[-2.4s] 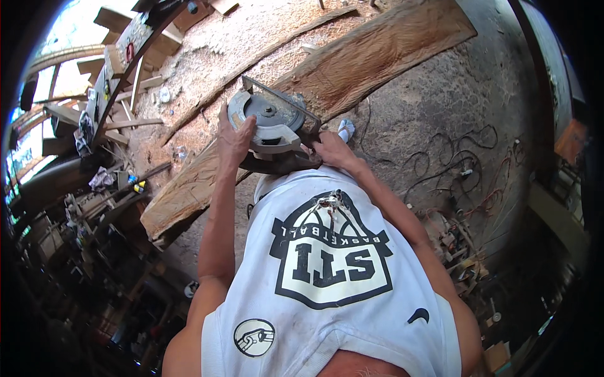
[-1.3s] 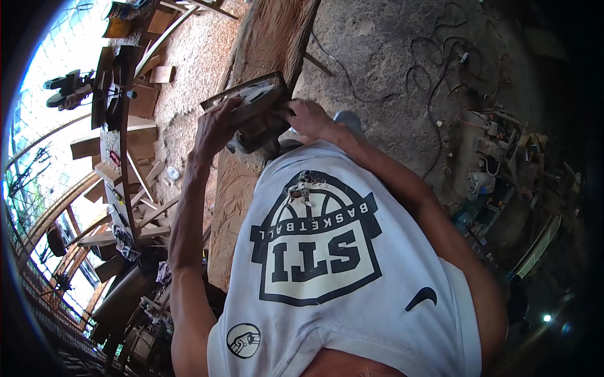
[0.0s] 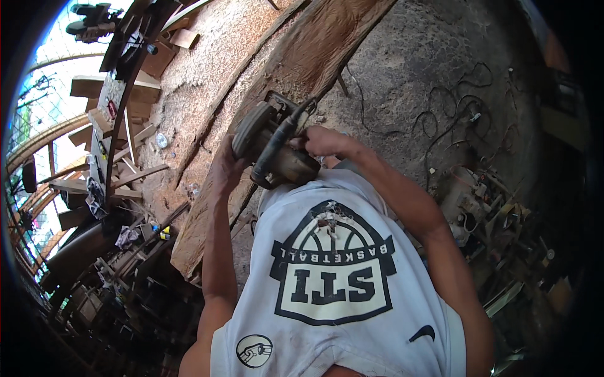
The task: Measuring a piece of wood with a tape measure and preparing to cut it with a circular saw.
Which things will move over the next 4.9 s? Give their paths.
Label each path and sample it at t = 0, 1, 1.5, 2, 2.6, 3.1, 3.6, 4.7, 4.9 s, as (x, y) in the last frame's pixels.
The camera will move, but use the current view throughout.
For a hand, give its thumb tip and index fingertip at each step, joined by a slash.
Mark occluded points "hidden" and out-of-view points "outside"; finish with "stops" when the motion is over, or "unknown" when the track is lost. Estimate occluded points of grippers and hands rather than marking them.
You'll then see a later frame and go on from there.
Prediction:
left hand: (245, 156)/(237, 139) (246, 158)/(235, 140) (248, 158)/(236, 141) (249, 155)/(237, 142) (271, 94)/(257, 84) (287, 105)/(273, 113) stops
right hand: (291, 144)/(297, 144) (293, 149)/(303, 145) (290, 150)/(310, 124) (290, 145)/(296, 125) (286, 141)/(294, 121) (295, 147)/(294, 146) (287, 151)/(294, 138) (283, 148)/(285, 143) (287, 147)/(286, 144)

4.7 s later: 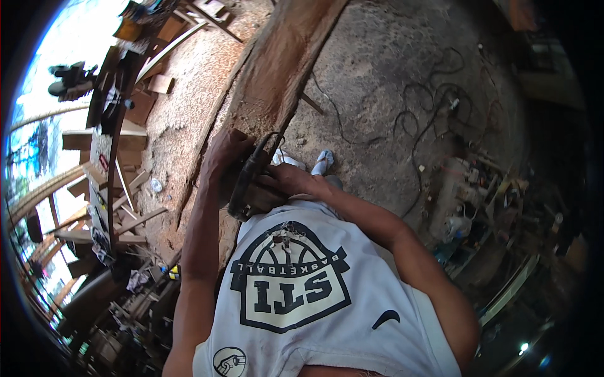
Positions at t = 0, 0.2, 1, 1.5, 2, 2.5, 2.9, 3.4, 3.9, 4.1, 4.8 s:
corded circular saw: (248, 183) (248, 179) (241, 183) (246, 174) (248, 186) (263, 171) (388, 128) (445, 195) (444, 180) (443, 174) (440, 154)
left hand: (254, 140)/(247, 150) (253, 140)/(245, 149) (252, 139)/(243, 151) (253, 140)/(246, 146) (199, 182)/(198, 179) (335, 259)/(340, 259) (305, 249)/(306, 250) (223, 180)/(202, 195) (406, 109)/(398, 94) (400, 105)/(389, 84) (314, 110)/(283, 102)
right hand: (258, 181)/(261, 175) (261, 179)/(262, 176) (256, 181)/(256, 173) (247, 208)/(247, 204) (267, 217)/(245, 197) (262, 177)/(252, 158) (381, 128)/(382, 113) (453, 197)/(452, 198) (445, 208)/(442, 214) (441, 196)/(439, 203) (443, 159)/(448, 152)

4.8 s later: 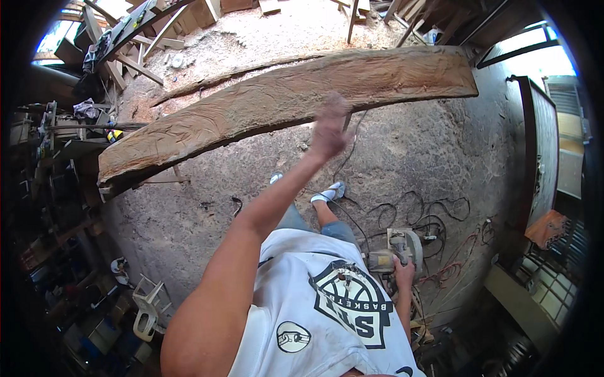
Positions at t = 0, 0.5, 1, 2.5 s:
corded circular saw: (396, 254) (365, 208) (338, 210) (348, 242)
left hand: (354, 130)/(343, 101) (317, 235)/(323, 216) (195, 188)/(199, 177) (284, 198)/(279, 192)
right hand: (396, 259)/(403, 258) (369, 210)/(365, 213) (355, 205)/(347, 205) (338, 242)/(341, 245)

